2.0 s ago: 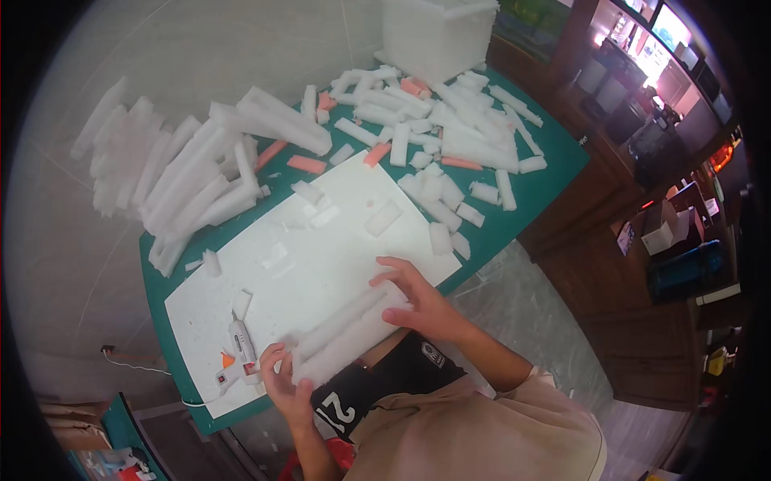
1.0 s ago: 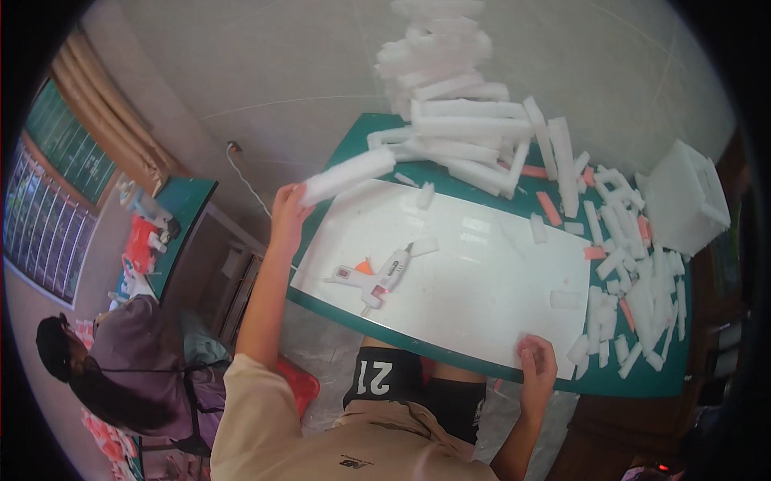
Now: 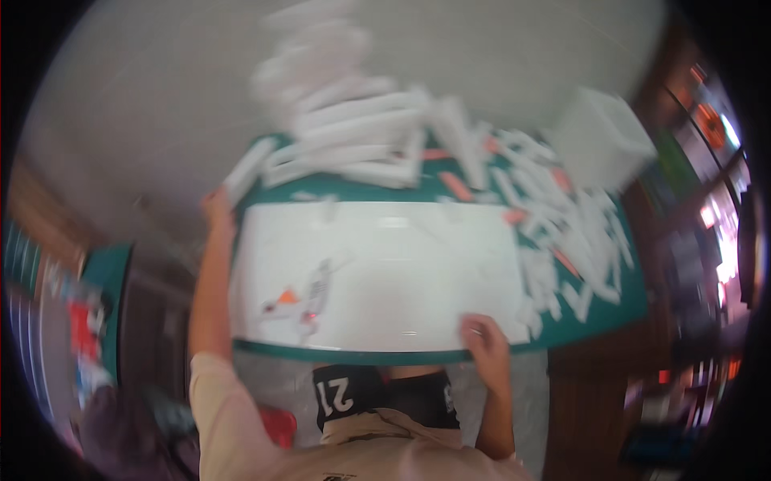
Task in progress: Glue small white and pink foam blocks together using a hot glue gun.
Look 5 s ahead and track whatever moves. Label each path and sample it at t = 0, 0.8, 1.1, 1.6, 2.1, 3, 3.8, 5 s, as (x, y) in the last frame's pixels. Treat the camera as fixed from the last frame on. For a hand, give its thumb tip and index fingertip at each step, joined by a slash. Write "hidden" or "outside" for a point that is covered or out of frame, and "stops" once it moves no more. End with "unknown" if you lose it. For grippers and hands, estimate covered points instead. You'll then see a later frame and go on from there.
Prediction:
small white foam block: (341, 257) (341, 257) (341, 257) (341, 257) (341, 257) (403, 265) (474, 305) (468, 307)
left hand: (222, 184)/(218, 190) (241, 292)/(232, 274) (369, 340)/(371, 331) (390, 346)/(389, 341) (380, 350)/(381, 346) (278, 323)/(278, 309) (366, 343)/(373, 337) (370, 344)/(374, 339)
right hand: (466, 333)/(467, 321) (458, 336)/(457, 323) (462, 337)/(460, 326) (497, 294)/(494, 269) (374, 277)/(364, 250) (421, 276)/(416, 256) (472, 324)/(484, 308) (468, 324)/(480, 308)

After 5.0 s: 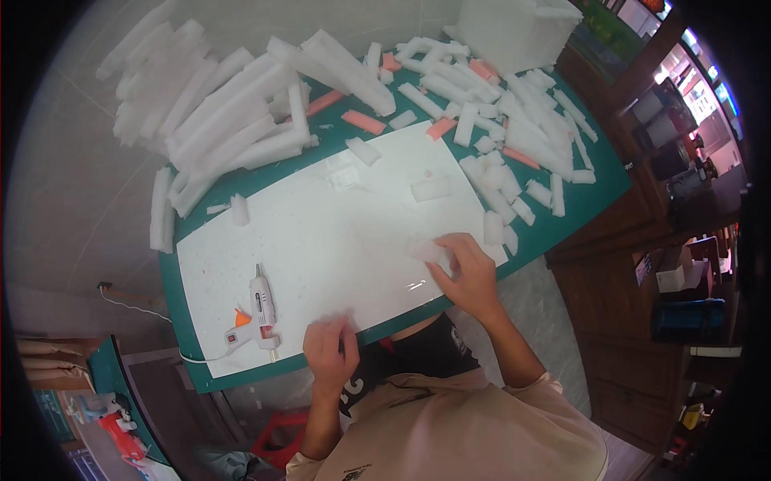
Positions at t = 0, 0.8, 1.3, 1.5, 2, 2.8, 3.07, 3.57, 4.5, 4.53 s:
small white foam block: (424, 249) (424, 260) (424, 259) (426, 258) (424, 260) (430, 263) (431, 260) (430, 258) (491, 131) (490, 130)
left hand: (343, 326)/(344, 320) (403, 301)/(407, 279) (413, 303)/(415, 273) (415, 303)/(417, 272) (420, 304)/(427, 274) (359, 314)/(363, 306) (365, 315)/(368, 306) (368, 315)/(370, 305) stops
right hand: (434, 264)/(440, 243) (436, 268)/(432, 248) (435, 269)/(432, 248) (435, 268)/(434, 247) (433, 270)/(432, 248) (433, 274)/(435, 254) (437, 272)/(440, 254) (435, 268)/(440, 247) (495, 155)/(488, 133) (494, 153)/(486, 133)

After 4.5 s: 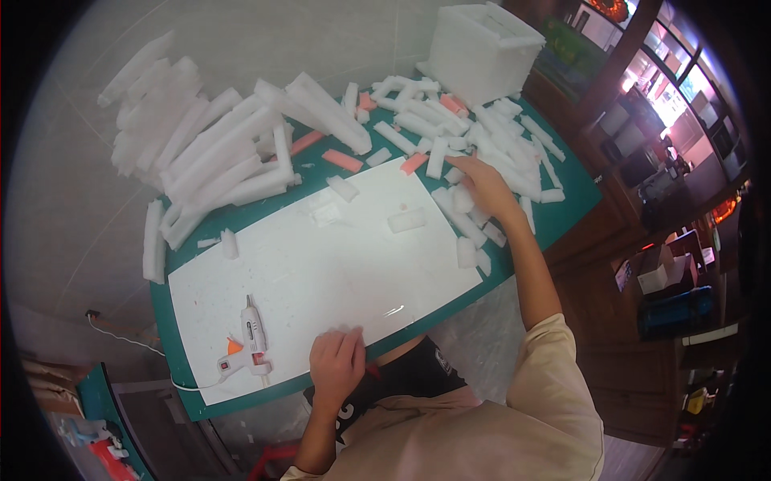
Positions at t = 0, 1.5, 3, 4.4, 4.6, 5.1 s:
small white foam block: hidden (508, 210) (324, 293) (264, 291) stops
left hand: (358, 340)/(358, 332) (356, 339)/(357, 331) (342, 353)/(342, 342) (359, 361)/(354, 353) stops
right hand: (464, 183)/(456, 164) (510, 199)/(504, 179) (342, 301)/(325, 280) (278, 273)/(289, 280) (275, 274)/(288, 281) (276, 274)/(283, 274)

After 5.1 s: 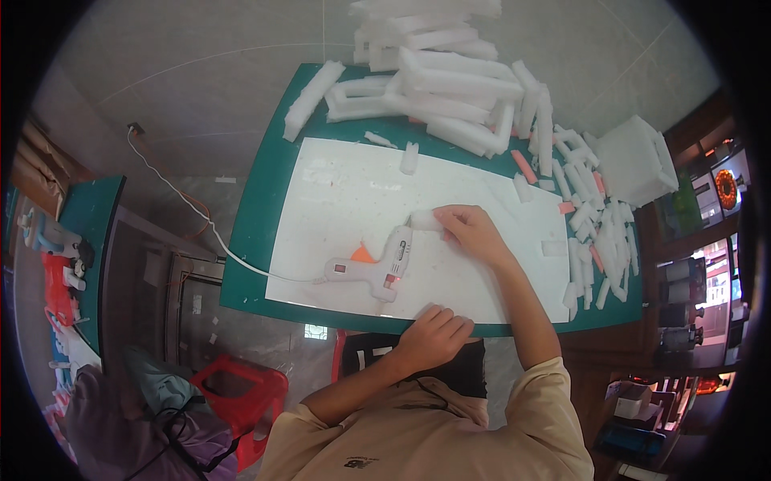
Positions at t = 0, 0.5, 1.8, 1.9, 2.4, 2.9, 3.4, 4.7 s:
small white foam block: (426, 220) (421, 221) (487, 304) (492, 305) (482, 302) (477, 311) (478, 320) (433, 273)
left hand: (460, 336)/(465, 325) (457, 331)/(465, 324) (476, 320)/(481, 296) (480, 320)/(485, 298) (477, 316)/(474, 290) (475, 325)/(472, 301) (483, 326)/(474, 306) (435, 288)/(428, 265)
right hand: (439, 215)/(433, 218) (434, 219)/(431, 219) (499, 325)/(493, 301) (506, 326)/(495, 303) (501, 330)/(489, 312) (491, 334)/(484, 328) (492, 334)/(496, 332) (561, 317)/(557, 310)

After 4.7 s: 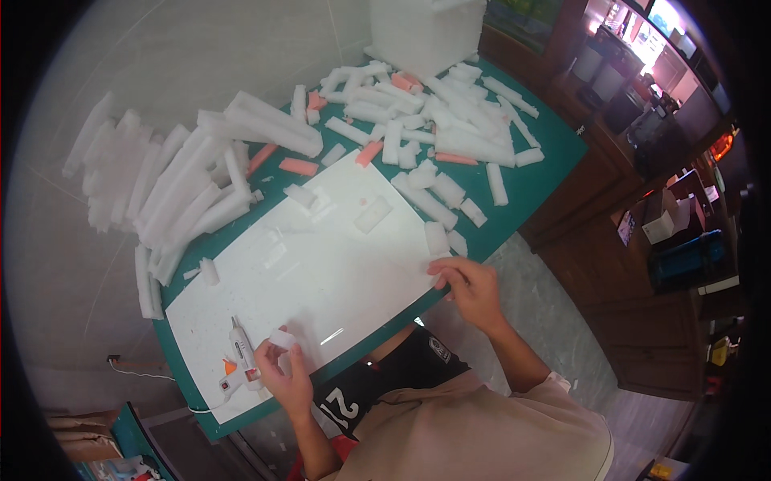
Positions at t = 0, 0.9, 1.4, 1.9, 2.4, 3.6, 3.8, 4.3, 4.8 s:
small white foam block: (283, 339) (301, 324) (292, 324) (293, 331) (327, 318) (339, 325) (333, 332) (289, 325) (287, 323)
small white foam block: (436, 239) (436, 239) (436, 239) (425, 236) (342, 311) (347, 320) (342, 328) (414, 255) (448, 142)
left hand: (295, 347)/(274, 337) (304, 338)/(288, 321) (308, 339)/(288, 330) (305, 339)/(290, 318) (340, 335)/(321, 312) (340, 342)/(333, 322) (339, 349)/(327, 330) (294, 345)/(281, 330) (291, 342)/(279, 328)
right hand: (446, 268)/(436, 265) (456, 192)/(457, 173) (452, 209)/(451, 194) (429, 254)/(423, 221) (352, 330)/(341, 290) (359, 336)/(346, 304) (357, 341)/(341, 310) (424, 263)/(416, 244) (456, 146)/(454, 134)

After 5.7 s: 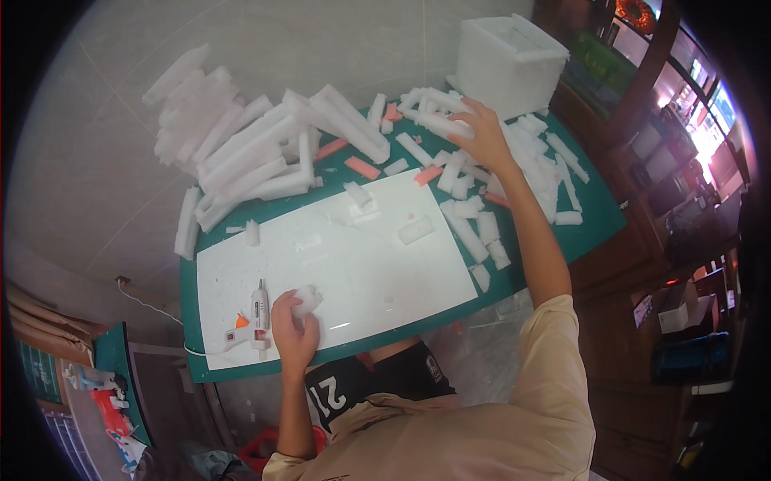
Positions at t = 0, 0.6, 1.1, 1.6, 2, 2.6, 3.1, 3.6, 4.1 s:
white foam frame piece: (438, 121) (454, 168) (532, 138) (529, 142) (523, 142) stops
right hand: (454, 138)/(453, 119) (465, 192)/(467, 168) (525, 157)/(536, 148) (537, 157)/(542, 155) (535, 150)/(540, 155) (534, 148)/(534, 146) (526, 147)/(527, 143) (541, 130)/(536, 119) (539, 133)/(541, 111)

